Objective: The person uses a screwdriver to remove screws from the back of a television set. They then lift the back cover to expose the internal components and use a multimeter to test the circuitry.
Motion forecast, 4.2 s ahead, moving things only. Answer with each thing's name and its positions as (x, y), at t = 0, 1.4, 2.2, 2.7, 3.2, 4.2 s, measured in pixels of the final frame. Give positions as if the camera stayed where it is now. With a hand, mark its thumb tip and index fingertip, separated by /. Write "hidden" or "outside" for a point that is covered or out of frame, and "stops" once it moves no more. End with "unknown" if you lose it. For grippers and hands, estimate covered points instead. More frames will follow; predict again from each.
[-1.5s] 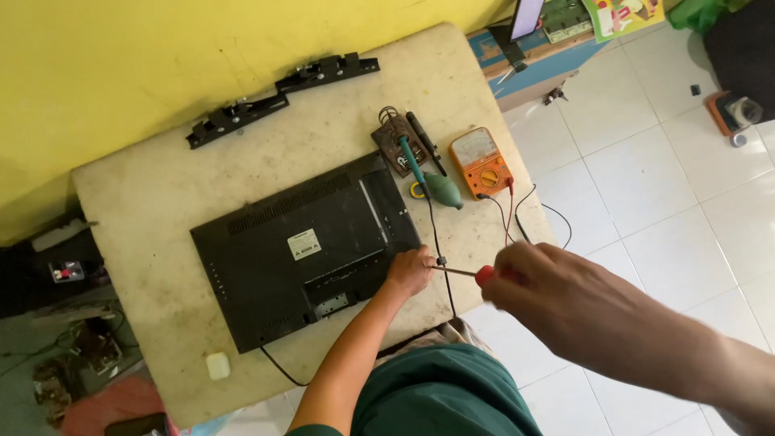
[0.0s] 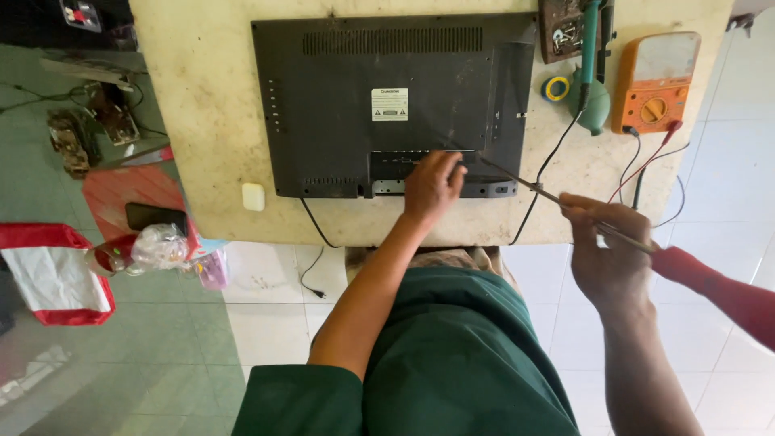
red-handled screwdriver: (678, 265) (563, 227) (502, 205) (506, 185) (538, 180) (539, 189)
left hand: (460, 166)/(459, 154) (446, 154)/(440, 151) (453, 155)/(448, 155) (457, 154)/(465, 143) (469, 161)/(474, 152) (461, 155)/(470, 141)
right hand: (574, 209)/(578, 215) (487, 183)/(500, 187) (624, 297)/(650, 231) (661, 203)/(602, 210) (645, 205)/(652, 184) (494, 178)/(567, 138)

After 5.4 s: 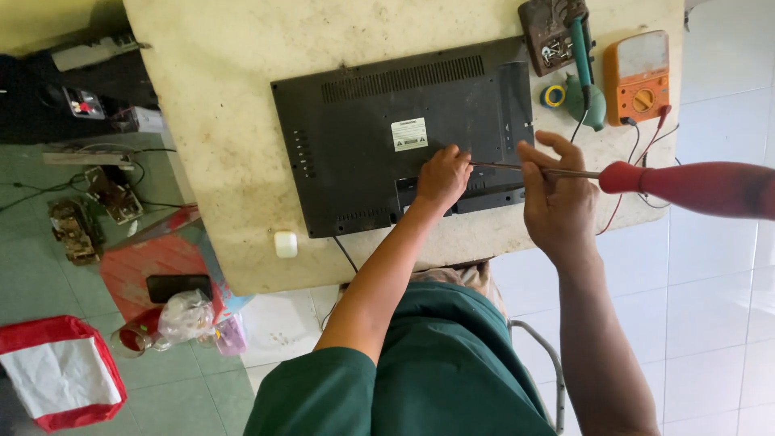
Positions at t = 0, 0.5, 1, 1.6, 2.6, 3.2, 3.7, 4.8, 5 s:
red-handled screwdriver: (622, 177) (620, 170) (634, 176) (651, 176) (562, 189) (532, 189) (456, 209) (479, 158) (473, 156)
left hand: (470, 169)/(465, 162) (469, 169)/(464, 165) (468, 168)/(463, 163) (467, 169)/(464, 158) (407, 180)/(409, 169) (413, 175)/(411, 170) (413, 174)/(411, 167) (445, 180)/(434, 169) (427, 171)/(417, 178)
right hand: (530, 165)/(537, 142) (521, 158)/(527, 160) (529, 164)/(540, 146) (542, 167)/(553, 151) (459, 178)/(468, 182) (444, 181)/(451, 186) (532, 212)/(555, 197) (423, 183)/(443, 137) (411, 177)/(424, 158)

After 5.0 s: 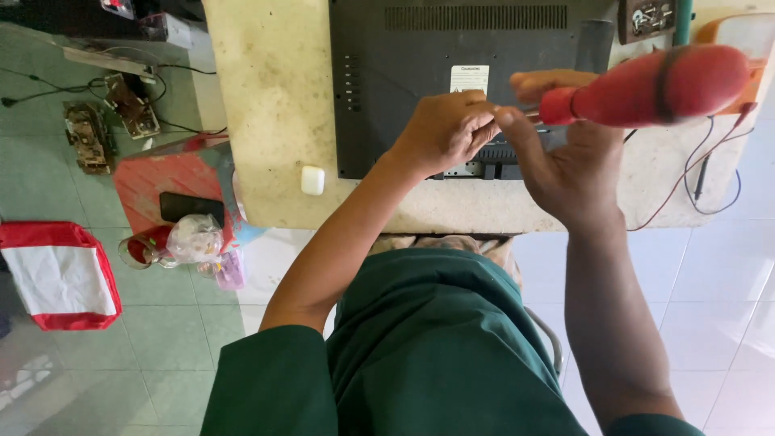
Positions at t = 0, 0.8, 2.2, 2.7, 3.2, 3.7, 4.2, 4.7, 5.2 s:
red-handled screwdriver: (567, 105) (620, 120) (649, 132) (669, 174) (510, 189) (429, 206) (360, 228) (338, 241) (405, 211)
left hand: (495, 123)/(482, 130) (463, 135)/(461, 127) (464, 133)/(463, 127) (373, 129)/(379, 130) (339, 192)/(347, 177) (351, 194)/(351, 184) (386, 177)/(382, 172) (385, 181)/(373, 166) (383, 181)/(378, 175)
right hand: (505, 111)/(531, 87) (532, 117)/(540, 82) (532, 125)/(543, 104) (513, 149)/(527, 147) (411, 186)/(420, 186) (383, 203)/(386, 196) (396, 277)/(399, 192) (394, 212)/(394, 215) (351, 218)/(371, 203)

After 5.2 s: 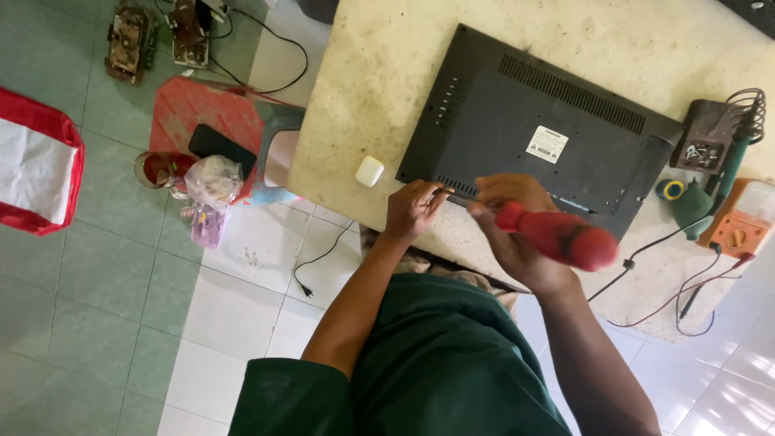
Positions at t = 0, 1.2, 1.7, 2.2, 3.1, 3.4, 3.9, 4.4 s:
red-handled screwdriver: (518, 219) (609, 210) (562, 185) (500, 184) hidden hidden (489, 248) (517, 208)
left hand: (445, 193)/(442, 186) (418, 195)/(418, 177) (390, 197)/(400, 191) (374, 190)/(383, 176) (419, 185)/(418, 176) (431, 172)/(411, 195) (435, 186)/(426, 195) (414, 189)/(414, 191)
right hand: (463, 208)/(485, 201) (505, 192)/(527, 178) (469, 178)/(487, 173) (432, 180)/(443, 181) (453, 224)/(450, 215) (457, 195)/(429, 223) (440, 261)/(486, 211) (455, 225)/(506, 198)

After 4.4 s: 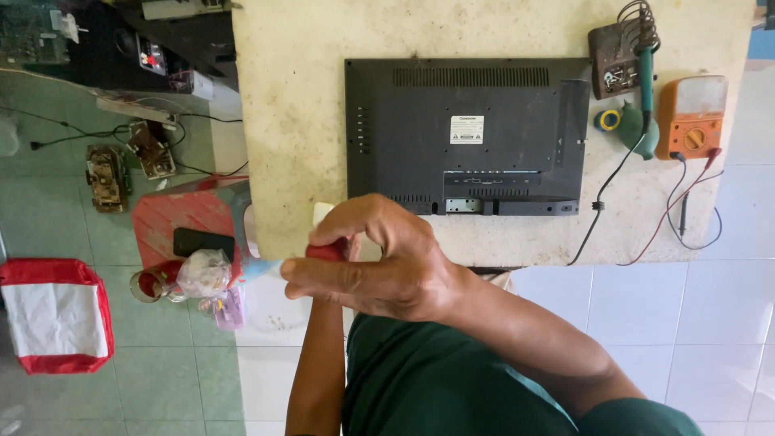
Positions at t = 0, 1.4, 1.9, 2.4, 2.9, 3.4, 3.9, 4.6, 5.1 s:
red-handled screwdriver: (325, 252) hidden hidden (498, 165) (392, 244) (338, 221) (337, 244) (312, 245) (318, 258)
left hand: (358, 221)/(360, 222) (600, 106)/(607, 97) (607, 94)/(607, 89) (592, 112)/(605, 89) (373, 243)/(362, 221) (346, 230)/(348, 225) (341, 247)/(340, 245) (335, 247)/(340, 232) (334, 241)/(324, 252)

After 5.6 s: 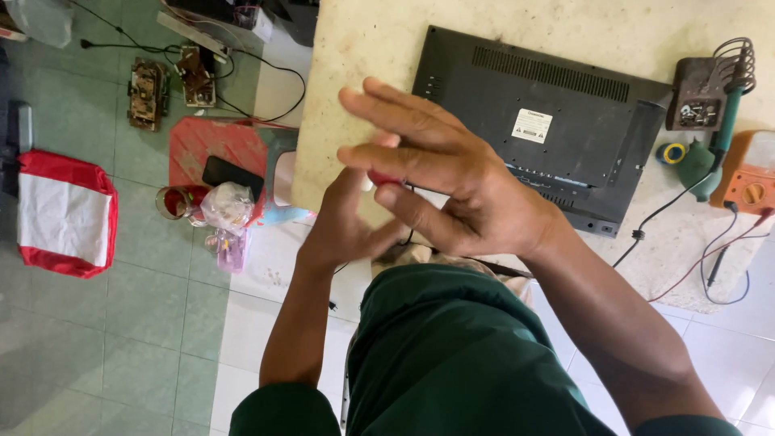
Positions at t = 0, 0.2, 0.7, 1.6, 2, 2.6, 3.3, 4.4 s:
red-handled screwdriver: (383, 178) hidden hidden (394, 182) (410, 166) (434, 150) (510, 144) outside
left hand: (403, 208)/(379, 152) (394, 201)/(387, 147) (402, 203)/(389, 152) (407, 179)/(392, 167) (383, 178)/(390, 181) (396, 180)/(389, 161) (404, 177)/(400, 176) (403, 175)/(399, 181)
right hand: (379, 193)/(346, 159) (379, 199)/(348, 166) (383, 206)/(351, 168) (377, 212)/(370, 153) (383, 192)/(390, 108) (399, 165)/(404, 155) (454, 152)/(455, 140) outside

